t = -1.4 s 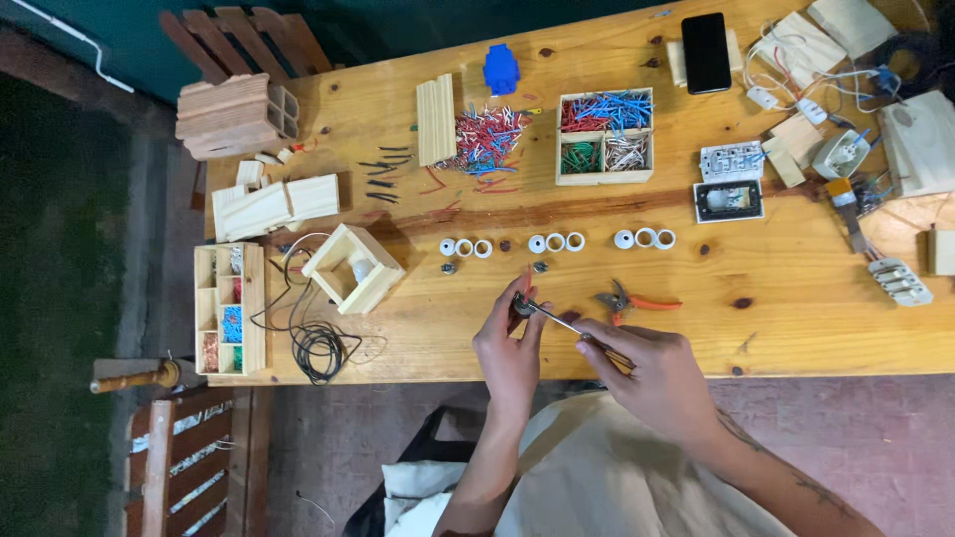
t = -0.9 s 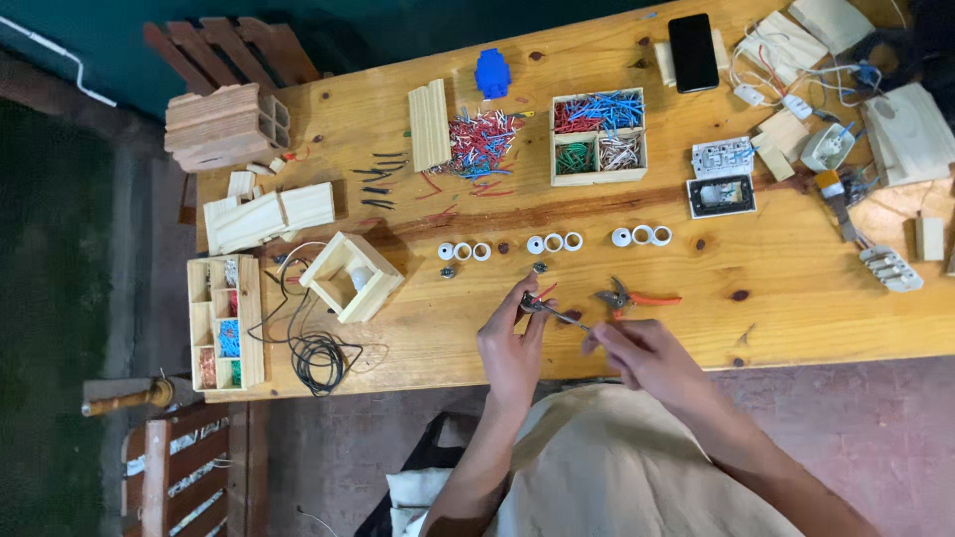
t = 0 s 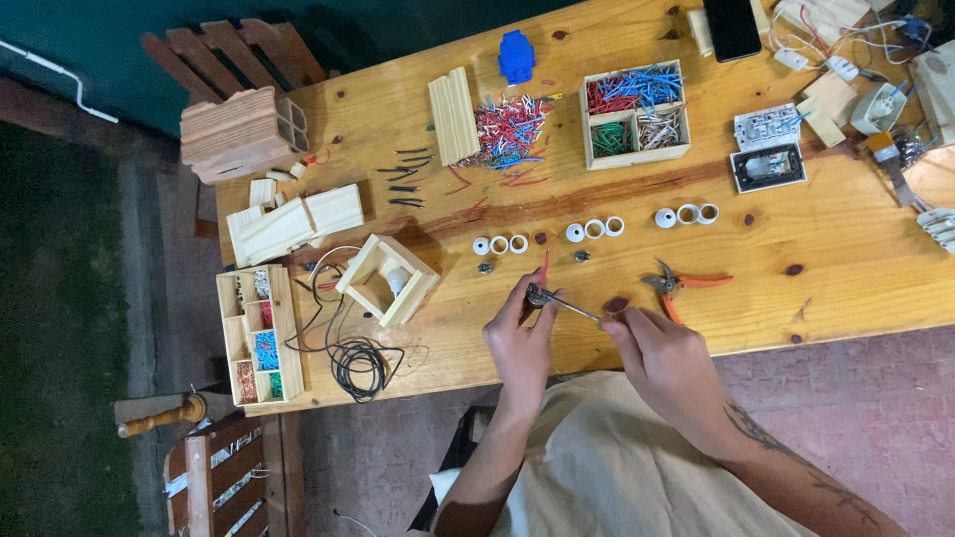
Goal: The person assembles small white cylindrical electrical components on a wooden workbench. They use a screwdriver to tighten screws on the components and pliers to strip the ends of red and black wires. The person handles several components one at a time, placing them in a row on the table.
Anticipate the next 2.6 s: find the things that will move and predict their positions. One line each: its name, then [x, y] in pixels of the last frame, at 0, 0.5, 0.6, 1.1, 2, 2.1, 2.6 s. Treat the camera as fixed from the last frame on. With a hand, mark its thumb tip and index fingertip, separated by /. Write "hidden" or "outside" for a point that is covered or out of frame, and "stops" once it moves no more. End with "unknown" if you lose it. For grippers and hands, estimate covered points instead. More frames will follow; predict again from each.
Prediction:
screwdriver: [600, 319] [654, 300] [661, 308] [845, 326] [860, 340] [845, 338] [798, 330]
small dark lamp socket insert: [537, 295] [580, 304] [607, 310] [649, 251] [664, 246] stops
short red wire: [545, 268] [667, 284] [691, 287] [810, 302] [794, 301] [791, 300] [784, 300]
left hand: [563, 293]/[542, 275] [608, 304]/[591, 283] [630, 316]/[615, 293] [652, 255]/[648, 239] [650, 261]/[663, 238] [657, 263]/[658, 230] [702, 279]/[692, 285]
right hand: [605, 324]/[617, 330] [612, 308]/[624, 289] [610, 303]/[630, 297] [804, 311]/[808, 315] [833, 325]/[837, 326] [823, 328]/[827, 320] [771, 324]/[774, 316]

